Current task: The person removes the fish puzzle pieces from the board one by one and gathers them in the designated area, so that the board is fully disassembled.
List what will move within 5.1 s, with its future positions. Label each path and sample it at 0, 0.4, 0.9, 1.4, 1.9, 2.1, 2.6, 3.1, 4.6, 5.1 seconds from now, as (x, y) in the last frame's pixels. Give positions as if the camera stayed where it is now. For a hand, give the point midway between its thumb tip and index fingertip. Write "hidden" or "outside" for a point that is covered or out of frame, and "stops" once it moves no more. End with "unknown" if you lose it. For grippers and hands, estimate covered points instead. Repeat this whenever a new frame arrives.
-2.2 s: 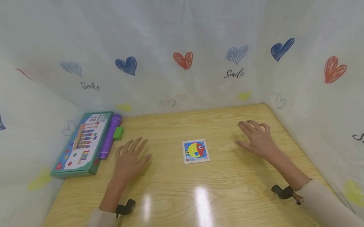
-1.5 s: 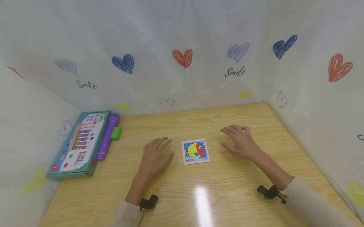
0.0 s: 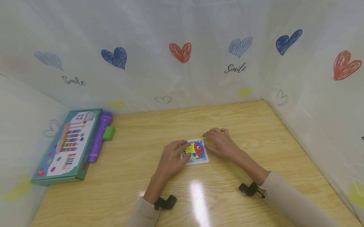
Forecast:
left hand: (188, 150) (191, 152) (192, 155) stops

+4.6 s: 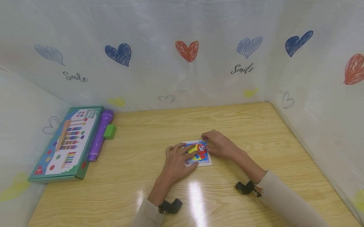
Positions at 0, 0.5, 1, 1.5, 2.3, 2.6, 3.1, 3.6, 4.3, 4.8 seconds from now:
blue and red corner puzzle piece: (203, 144) (207, 141) (213, 141) (220, 140) (227, 140) (230, 140) (233, 139) stops
right hand: (202, 144) (207, 141) (213, 140) (219, 140) (228, 140) (230, 140) (234, 139) (237, 139) stops

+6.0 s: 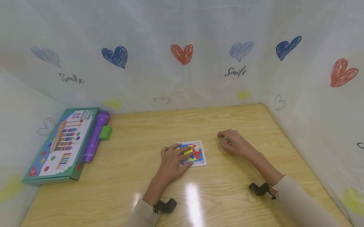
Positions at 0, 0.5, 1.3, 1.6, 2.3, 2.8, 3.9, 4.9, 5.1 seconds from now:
right hand: (219, 140) (212, 142) (199, 144) (196, 145) (192, 147) stops

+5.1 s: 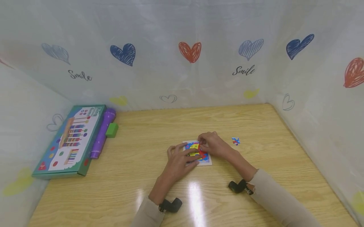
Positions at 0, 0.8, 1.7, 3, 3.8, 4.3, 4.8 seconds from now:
yellow, red and blue edge puzzle piece: (196, 146) (208, 141) (220, 139) (224, 140) stops
right hand: (198, 146) (211, 141) (224, 140) (227, 141) (221, 141) (209, 144) (199, 145)

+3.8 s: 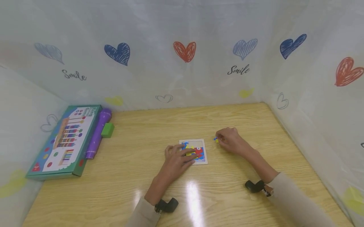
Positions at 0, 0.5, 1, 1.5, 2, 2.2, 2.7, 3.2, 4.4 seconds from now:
blue and yellow corner puzzle piece: (185, 144) (185, 144) (185, 144) (185, 144) (185, 144) (185, 144) (185, 145) (185, 145) (194, 141)
right hand: (217, 140) (205, 143) (195, 144) (189, 146) (186, 146) (186, 146) (187, 145) (186, 146) (196, 142)

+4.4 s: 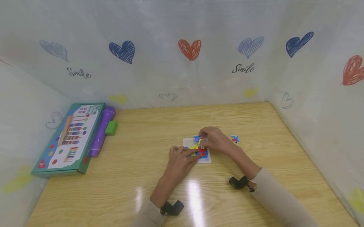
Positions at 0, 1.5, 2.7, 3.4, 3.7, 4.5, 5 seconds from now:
blue and yellow corner puzzle piece: (198, 139) (212, 139) (212, 140) (211, 142) hidden hidden hidden
right hand: (200, 141) (214, 139) (214, 140) (205, 144) (202, 147) (201, 149) (201, 150)

